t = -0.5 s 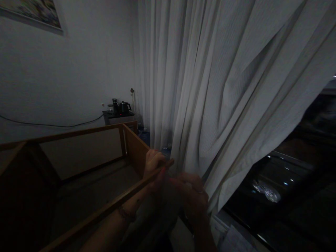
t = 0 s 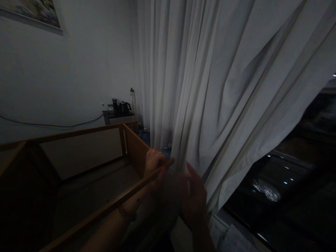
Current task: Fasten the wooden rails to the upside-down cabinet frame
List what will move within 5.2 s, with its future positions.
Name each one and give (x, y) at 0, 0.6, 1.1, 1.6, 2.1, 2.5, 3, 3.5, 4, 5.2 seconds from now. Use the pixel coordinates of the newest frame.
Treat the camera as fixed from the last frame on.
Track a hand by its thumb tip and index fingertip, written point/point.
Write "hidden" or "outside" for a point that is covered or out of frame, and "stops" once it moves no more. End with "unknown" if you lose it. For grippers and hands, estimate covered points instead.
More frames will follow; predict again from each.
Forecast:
right hand: (182, 178)/(182, 164) (184, 173)/(183, 179) (182, 175)/(177, 172) (176, 187)/(176, 186) (189, 172)/(185, 167) (186, 177)/(184, 172) (182, 177)/(175, 170) (176, 186)/(173, 179) (184, 172)/(181, 165) (177, 182)/(172, 182)

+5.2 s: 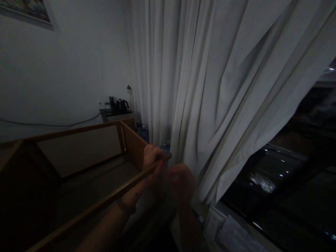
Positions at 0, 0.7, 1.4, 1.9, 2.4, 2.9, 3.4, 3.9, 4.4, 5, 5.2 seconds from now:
right hand: (173, 174)/(169, 175) (181, 170)/(179, 163) (175, 165)/(171, 174) (173, 179)/(165, 173) (183, 163)/(173, 165) (183, 163)/(182, 156) (177, 169)/(178, 177) (176, 169)/(170, 181) (175, 176)/(172, 167) (170, 180)/(170, 168) (172, 174)/(171, 170)

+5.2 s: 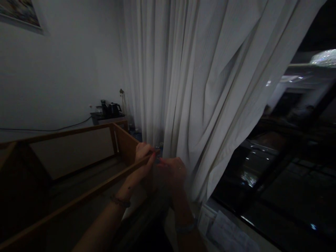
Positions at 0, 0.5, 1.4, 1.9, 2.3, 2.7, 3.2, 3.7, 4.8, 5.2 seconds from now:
right hand: (160, 164)/(159, 162) (166, 163)/(160, 162) (168, 157)/(164, 156) (163, 161)/(164, 167) (164, 158)/(160, 172) (167, 157)/(160, 181) (165, 158)/(165, 173) (163, 165)/(157, 161) (165, 162)/(159, 167) (168, 160)/(159, 162)

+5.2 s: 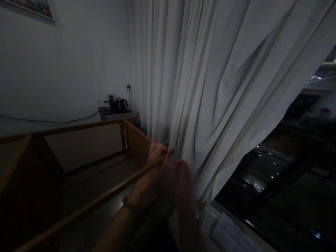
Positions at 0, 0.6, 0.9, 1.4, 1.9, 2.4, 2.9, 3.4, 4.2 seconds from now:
right hand: (183, 163)/(172, 164) (184, 166)/(171, 169) (178, 164)/(175, 157) (179, 167)/(174, 166) (179, 166)/(178, 166) (177, 165)/(172, 164) (177, 168)/(172, 169) (185, 159)/(183, 156) (178, 162)/(172, 162)

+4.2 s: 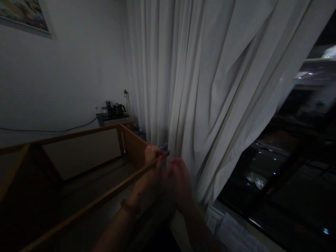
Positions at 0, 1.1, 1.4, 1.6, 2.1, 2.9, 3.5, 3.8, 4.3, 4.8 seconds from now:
right hand: (173, 163)/(168, 163) (179, 159)/(177, 154) (178, 158)/(173, 154) (176, 162)/(173, 162) (174, 161)/(165, 179) (171, 173)/(169, 165) (169, 171)/(169, 167) (172, 163)/(171, 168) (173, 159)/(173, 168) (176, 157)/(169, 160)

